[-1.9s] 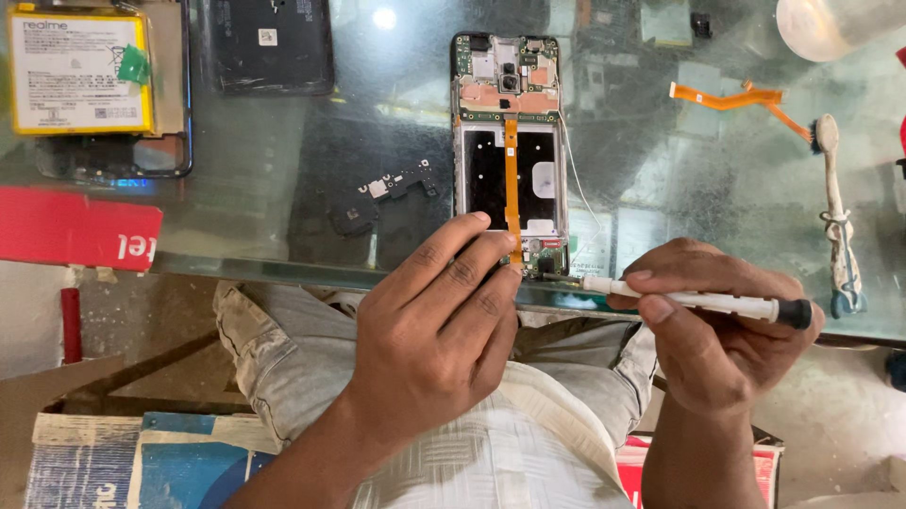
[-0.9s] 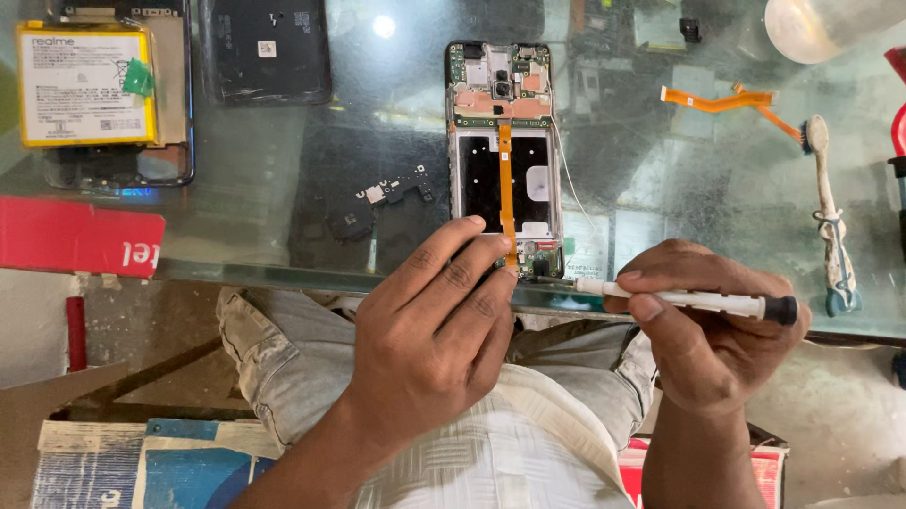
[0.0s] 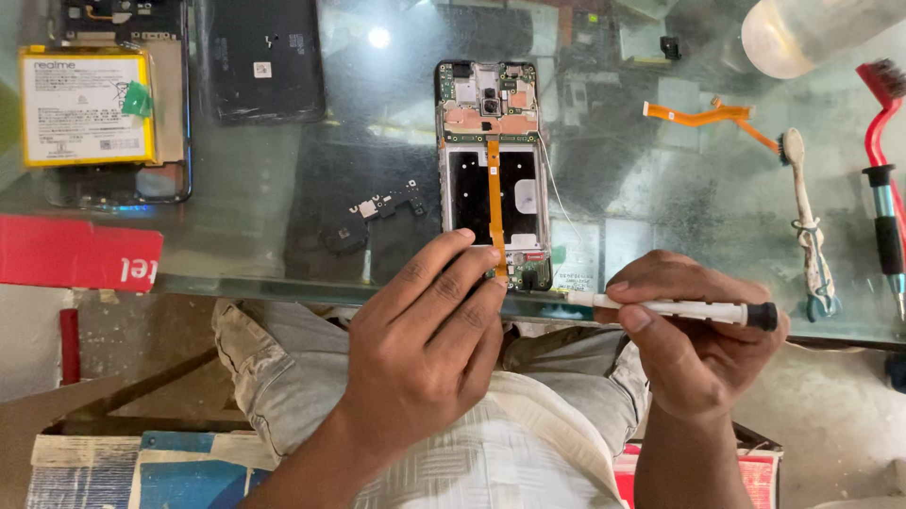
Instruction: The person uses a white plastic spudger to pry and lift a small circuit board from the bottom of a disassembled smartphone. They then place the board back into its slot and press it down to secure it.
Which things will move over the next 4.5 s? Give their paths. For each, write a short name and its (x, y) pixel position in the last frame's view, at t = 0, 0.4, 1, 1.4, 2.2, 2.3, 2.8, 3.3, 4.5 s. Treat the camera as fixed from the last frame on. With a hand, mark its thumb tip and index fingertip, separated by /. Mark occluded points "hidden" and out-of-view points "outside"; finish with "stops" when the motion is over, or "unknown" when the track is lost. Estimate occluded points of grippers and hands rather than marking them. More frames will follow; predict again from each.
white precision screwdriver with black cap: (660, 307) (664, 291) (700, 247) (674, 207) (633, 234) (631, 236) (628, 234) (624, 241) (587, 257)
right hand: (632, 302)/(631, 290) (629, 299)/(635, 281) (653, 254)/(752, 201) (631, 232)/(820, 146) (587, 265)/(736, 188) (588, 265)/(734, 187) (588, 265)/(723, 181) (580, 269)/(725, 194) (558, 290)/(642, 217)

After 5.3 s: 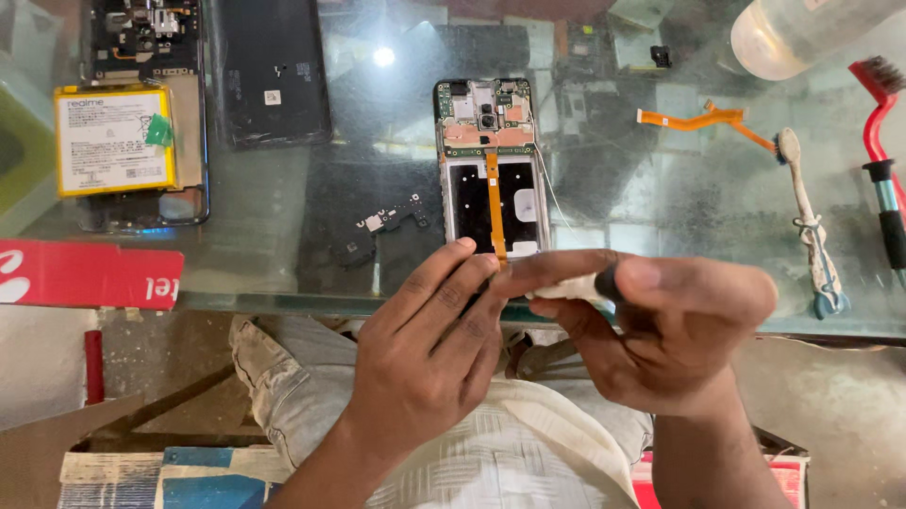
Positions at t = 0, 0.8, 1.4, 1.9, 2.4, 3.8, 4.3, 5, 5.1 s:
white precision screwdriver with black cap: (573, 288) (589, 270) (600, 271) (574, 300) (580, 276) (597, 264) (583, 263) (547, 291) (551, 287)
right hand: (547, 293)/(614, 227) (533, 289)/(677, 241) (543, 285)/(674, 242) (543, 302)/(632, 278) (548, 292)/(648, 242) (529, 284)/(666, 245) (531, 278)/(662, 231) (512, 300)/(551, 251) (541, 291)/(551, 237)

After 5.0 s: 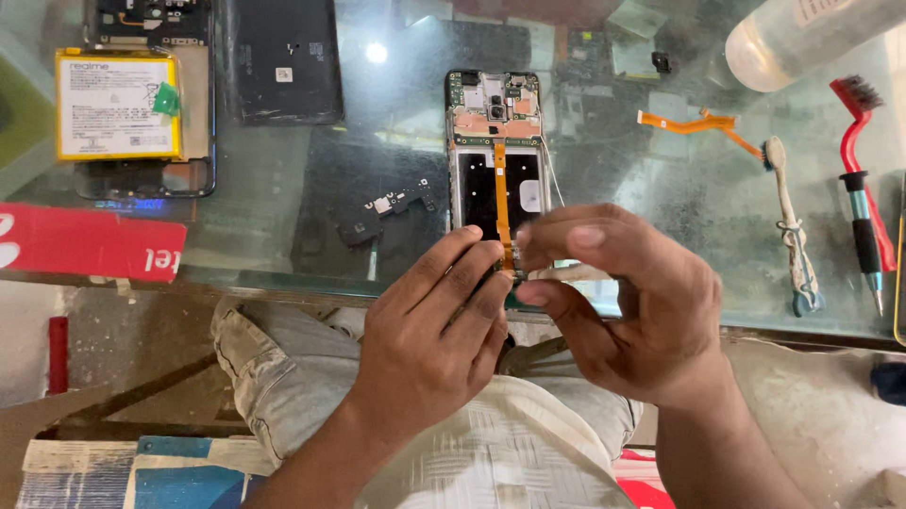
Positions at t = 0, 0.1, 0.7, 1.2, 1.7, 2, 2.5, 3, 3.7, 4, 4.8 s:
white precision screwdriver with black cap: (573, 273) (578, 270) (583, 259) (598, 246) (599, 264) (597, 263) (582, 275) (747, 276) (648, 215) (643, 221) (586, 269)
left hand: (498, 304)/(502, 272) (498, 304)/(499, 272) (500, 302)/(497, 268) (500, 304)/(497, 269) (504, 302)/(502, 267) (506, 303)/(504, 267) (504, 299)/(503, 267) (496, 309)/(502, 281) (497, 288)/(494, 231) (498, 288)/(496, 235) (499, 280)/(491, 230)
right hand: (533, 284)/(586, 232) (559, 277)/(583, 220) (554, 272)/(604, 212) (545, 271)/(622, 197) (553, 267)/(646, 196) (569, 265)/(637, 197) (553, 280)/(606, 231) (651, 288)/(831, 260) (590, 236)/(752, 161) (588, 247)/(740, 167) (552, 268)/(612, 201)

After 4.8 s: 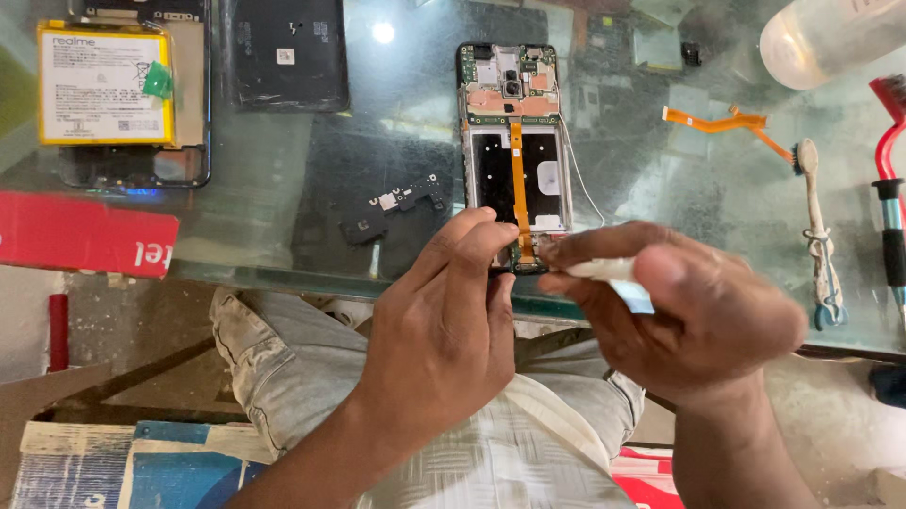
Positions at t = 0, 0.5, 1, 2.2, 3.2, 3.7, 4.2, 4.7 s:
white precision screwdriver with black cap: (600, 269) (594, 262) (589, 256) (763, 300) (659, 230) stops
wavy orange flex cable: (713, 126) (713, 126) (713, 126) (713, 126) (713, 126) (713, 126) (717, 111) (750, 245)
left hand: (507, 278)/(501, 225) (509, 283)/(507, 237) (516, 283)/(496, 218) (509, 280)/(491, 228) (456, 278)/(442, 266) (369, 162)/(329, 125) (385, 158)/(329, 113) (375, 180)/(333, 154)
right hand: (564, 266)/(637, 197) (576, 284)/(578, 248) (562, 271)/(628, 203) (726, 290)/(840, 335) (775, 251)/(801, 248) (786, 138)/(791, 102) (770, 140)/(763, 104) (785, 236)/(821, 233)

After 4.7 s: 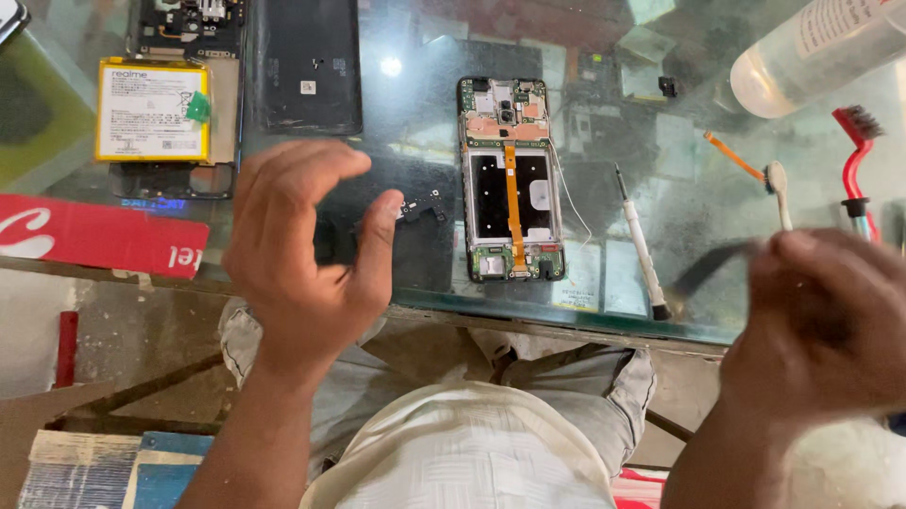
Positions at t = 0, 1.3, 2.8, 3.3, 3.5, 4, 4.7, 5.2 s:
wavy orange flex cable: (725, 253) (501, 353) (517, 284) (513, 302) stops
left hand: (390, 192)/(356, 169) (455, 353)/(443, 339) (456, 294)/(453, 295) (448, 306)/(449, 302) stops
right hand: (757, 246)/(786, 242) (553, 364)/(577, 363) (578, 294)/(594, 301) (580, 319)/(580, 317) (579, 324)/(579, 317) (574, 323)/(578, 316) stops

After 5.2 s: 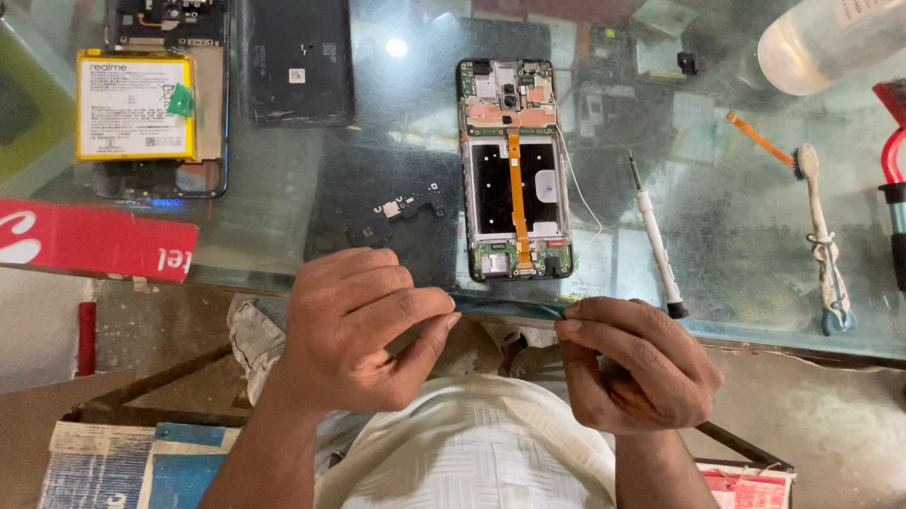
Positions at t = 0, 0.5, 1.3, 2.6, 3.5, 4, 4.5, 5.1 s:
wavy orange flex cable: (507, 305) (508, 306) (507, 306) (506, 305) (510, 305) (510, 308) (570, 302) (721, 173)
left hand: (443, 314)/(439, 311) (444, 311)/(439, 311) (442, 314)/(441, 311) (442, 314)/(438, 311) (447, 310)/(443, 307) (447, 310)/(442, 310) (459, 298)/(448, 286) (468, 301)/(470, 280)
right hand: (573, 319)/(575, 319) (571, 319)/(577, 320) (572, 318)/(577, 318) (570, 319)/(577, 320) (576, 318)/(582, 316) (572, 319)/(580, 320) (636, 311)/(653, 319) (759, 214)/(759, 195)

